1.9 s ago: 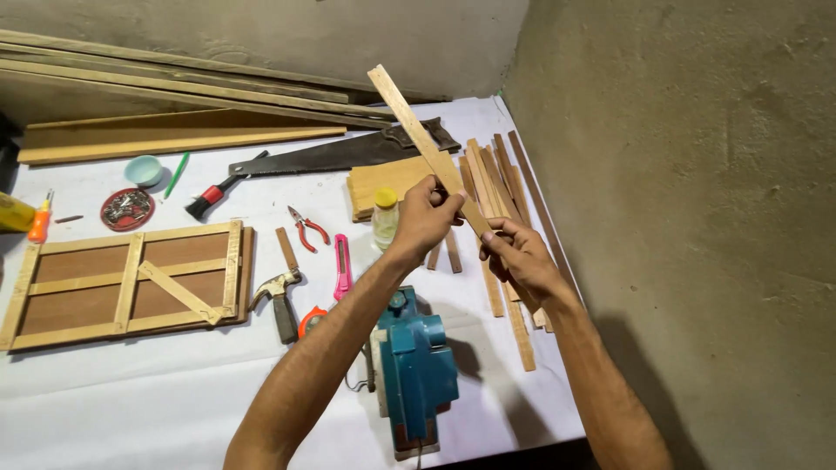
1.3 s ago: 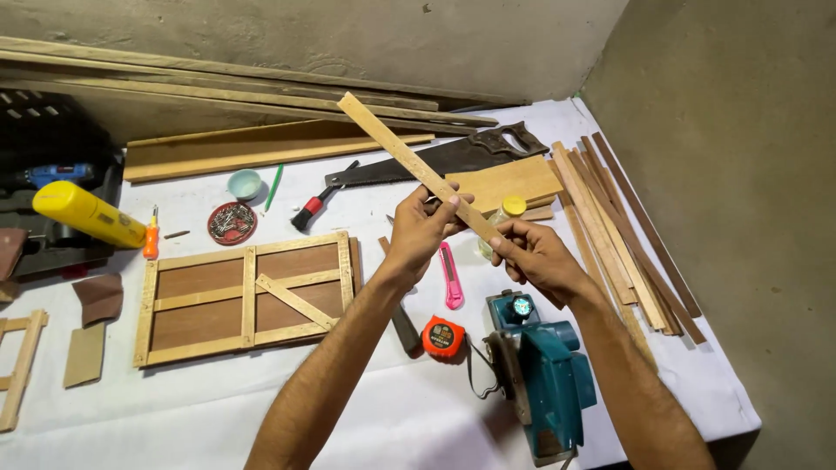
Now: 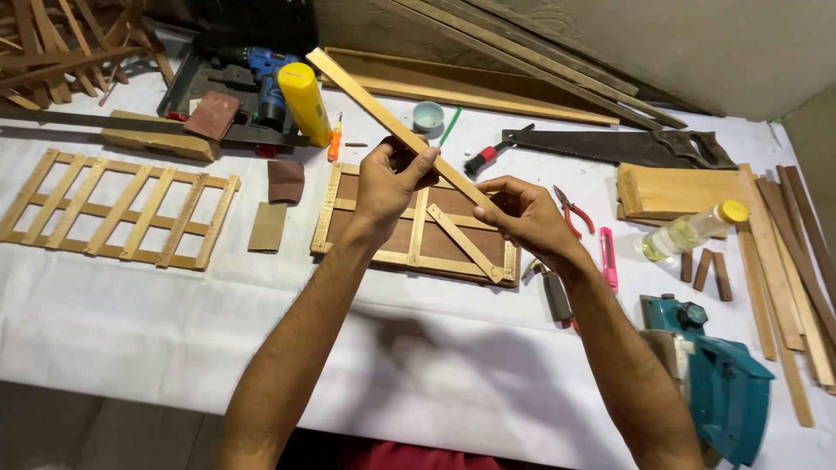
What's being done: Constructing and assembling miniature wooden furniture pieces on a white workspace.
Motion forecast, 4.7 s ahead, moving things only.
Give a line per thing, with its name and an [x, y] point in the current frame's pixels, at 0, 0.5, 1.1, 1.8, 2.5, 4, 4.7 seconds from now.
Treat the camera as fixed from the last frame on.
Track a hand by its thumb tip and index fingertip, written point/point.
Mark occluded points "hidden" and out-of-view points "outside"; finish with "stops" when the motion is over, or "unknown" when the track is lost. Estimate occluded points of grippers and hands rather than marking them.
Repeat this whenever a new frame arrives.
long light wooden strip: [408, 137] [405, 224] [412, 244] [416, 264] [388, 275] stops
orange tape measure: [591, 310] [591, 310] [591, 310] [591, 310] [591, 310] [364, 275] [403, 283]
left hand: [433, 151]/[427, 151] [307, 187]/[300, 181] [302, 210]/[295, 201] [288, 280]/[285, 264] [494, 287]/[498, 266] [327, 271]/[319, 261] [291, 277]/[284, 275]
right hand: [475, 212]/[472, 195] [417, 220]/[419, 205] [422, 234]/[424, 221] [414, 290]/[417, 277] [541, 315]/[566, 288] [336, 319]/[337, 250] [366, 289]/[375, 284]

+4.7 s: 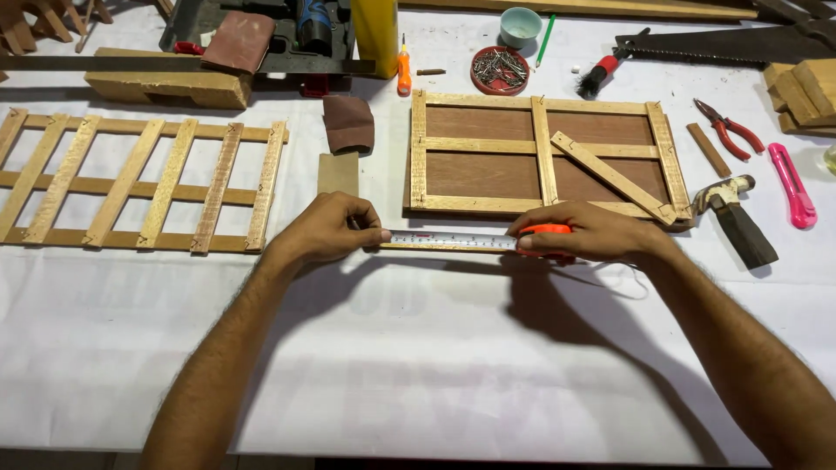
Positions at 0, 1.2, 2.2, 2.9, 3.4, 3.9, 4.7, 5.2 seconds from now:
orange tape measure: [546, 240] [652, 250] [693, 239] [705, 246] [797, 216] [799, 238] stops
left hand: [391, 239]/[375, 241] [495, 239]/[476, 247] [526, 240]/[505, 245] [532, 250]/[514, 254] [755, 233]/[748, 202] [733, 194]/[719, 178] [539, 152]/[531, 132] [538, 152]/[528, 135]
right hand: [523, 245]/[513, 242] [628, 247]/[606, 246] [676, 246]/[664, 242] [686, 257]/[672, 254] [757, 231]/[785, 203] [771, 251]/[800, 221] [592, 179]/[596, 161] [583, 180]/[588, 175]

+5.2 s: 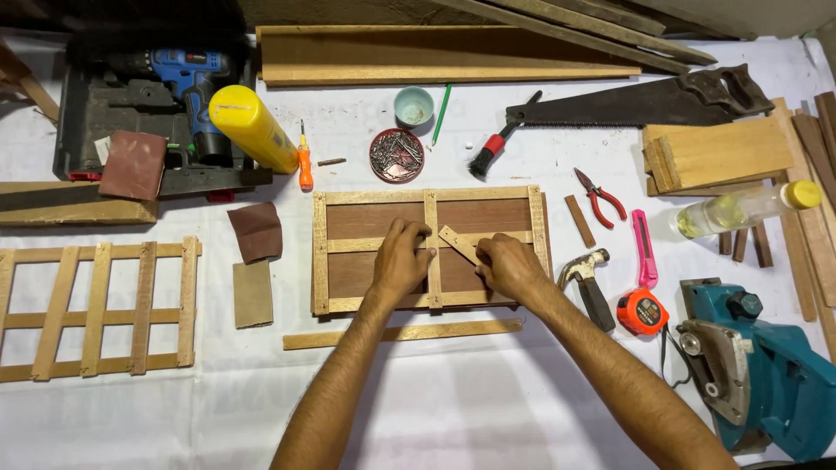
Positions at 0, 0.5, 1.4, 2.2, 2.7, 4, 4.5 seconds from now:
claw hammer with black handle: [590, 290] [590, 290] [571, 290] [611, 258] [653, 263] [466, 208] [454, 209]
short flat brown wood piece: [580, 221] [580, 221] [580, 221] [580, 221] [564, 217] [415, 214] [413, 218]
left hand: [435, 252]/[427, 232] [433, 259]/[427, 235] [564, 284]/[559, 262] [596, 249]/[581, 255] [600, 253]/[574, 251] [403, 224]/[398, 209] [408, 225]/[403, 213]
right hand: [479, 270]/[486, 261] [482, 275]/[488, 260] [597, 309]/[615, 304] [645, 286]/[652, 262] [694, 258]/[694, 266] [453, 188]/[460, 208] [432, 179]/[444, 199]

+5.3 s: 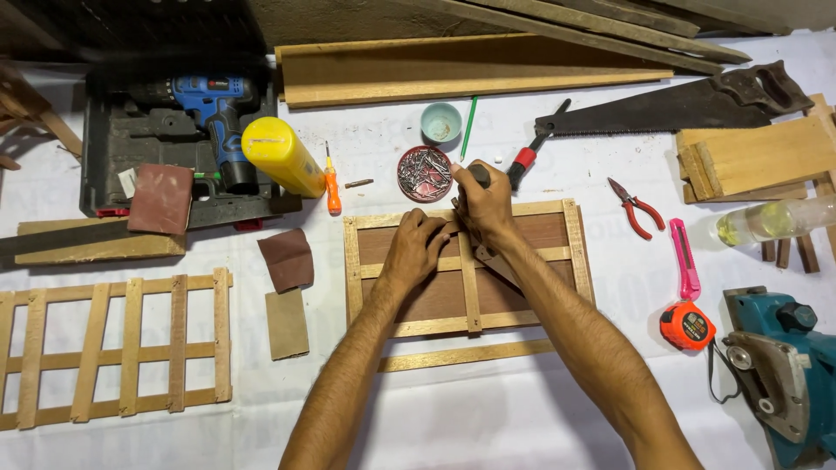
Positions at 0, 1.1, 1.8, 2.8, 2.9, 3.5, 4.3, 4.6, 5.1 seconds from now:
claw hammer with black handle: [478, 209] [528, 251] [529, 241] [556, 243] [555, 271] [537, 397] [487, 368] [471, 368] [489, 359]
short flat brown wood piece: [448, 227] [464, 223] [464, 219] [464, 218] [468, 236] [471, 327] [447, 336] [450, 337] [457, 337]
left hand: [448, 235]/[442, 223] [452, 237]/[439, 215] [441, 198]/[438, 197] [449, 233]/[440, 219] [452, 249]/[445, 234] [459, 328]/[454, 314] [454, 334]/[455, 323] stops
right hand: [455, 169]/[463, 190] [551, 183]/[539, 210] [532, 174]/[527, 200] [572, 178]/[565, 198] [574, 201]/[566, 219] [555, 335]/[550, 317] [448, 339]/[460, 345] [458, 319]/[465, 338] [493, 288]/[488, 313]

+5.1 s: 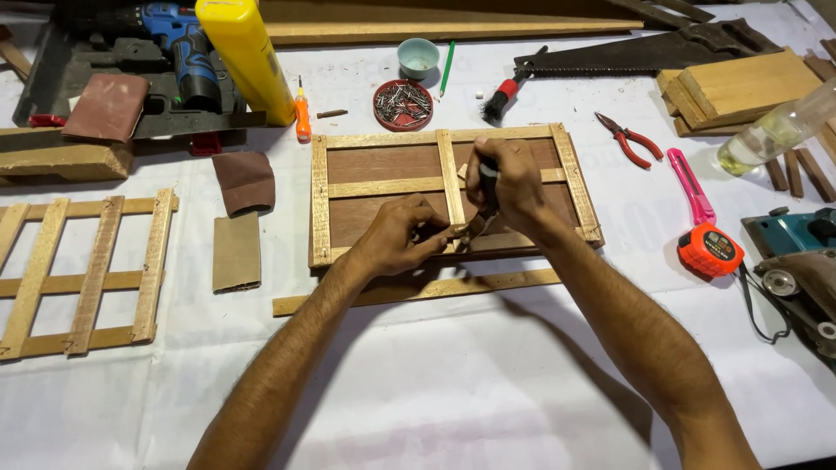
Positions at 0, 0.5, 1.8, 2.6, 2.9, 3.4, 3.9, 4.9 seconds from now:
claw hammer with black handle: [485, 202] [514, 192] [476, 208] [589, 207] [659, 240] [633, 256] [610, 220] [610, 220]
short flat brown wood piece: [444, 235] [461, 228] [441, 238] [440, 245] stops
left hand: [445, 240]/[444, 230] [447, 245]/[439, 218] [436, 247]/[434, 231] [527, 223]/[522, 221] [597, 228]/[587, 229] [601, 217]/[590, 221] [541, 204]/[527, 207] [372, 95]/[367, 87]
right hand: [484, 141]/[479, 179] [502, 129]/[508, 158] [458, 158]/[469, 185] [601, 131]/[594, 165] [667, 159]/[659, 184] [631, 184]/[633, 197] [549, 196]/[542, 204] [416, 99]/[421, 100]

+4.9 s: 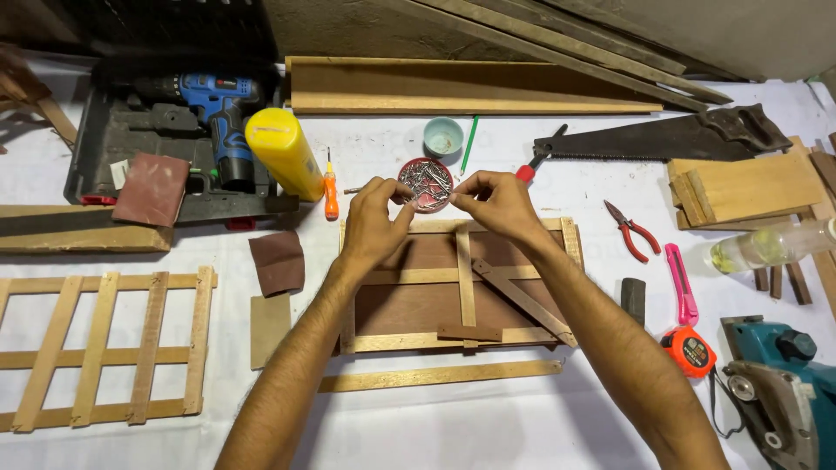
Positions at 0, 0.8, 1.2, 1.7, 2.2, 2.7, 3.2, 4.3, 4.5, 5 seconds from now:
orange tape measure: [688, 352] [688, 352] [688, 352] [688, 352] [688, 352] [688, 352] [688, 352] [576, 309] [504, 280] [501, 251]
short flat brown wood piece: [469, 333] [469, 333] [466, 333] [386, 293] [305, 312] stops
left hand: [413, 204]/[409, 194] [448, 298]/[446, 280] [435, 337]/[434, 324] [371, 321]/[360, 305] [321, 328]/[297, 309] [394, 295]/[379, 275] [602, 331]/[591, 310] [583, 300]/[588, 286] [507, 272]/[509, 254] [449, 246]/[444, 243]
right hand: [455, 201]/[459, 198] [516, 240]/[518, 240] [491, 342]/[487, 315] [410, 287]/[400, 262] [319, 292]/[311, 267] [423, 267]/[424, 250] [626, 318]/[632, 300] [621, 365]/[610, 283] [524, 327]/[509, 258] [499, 270]/[493, 245]

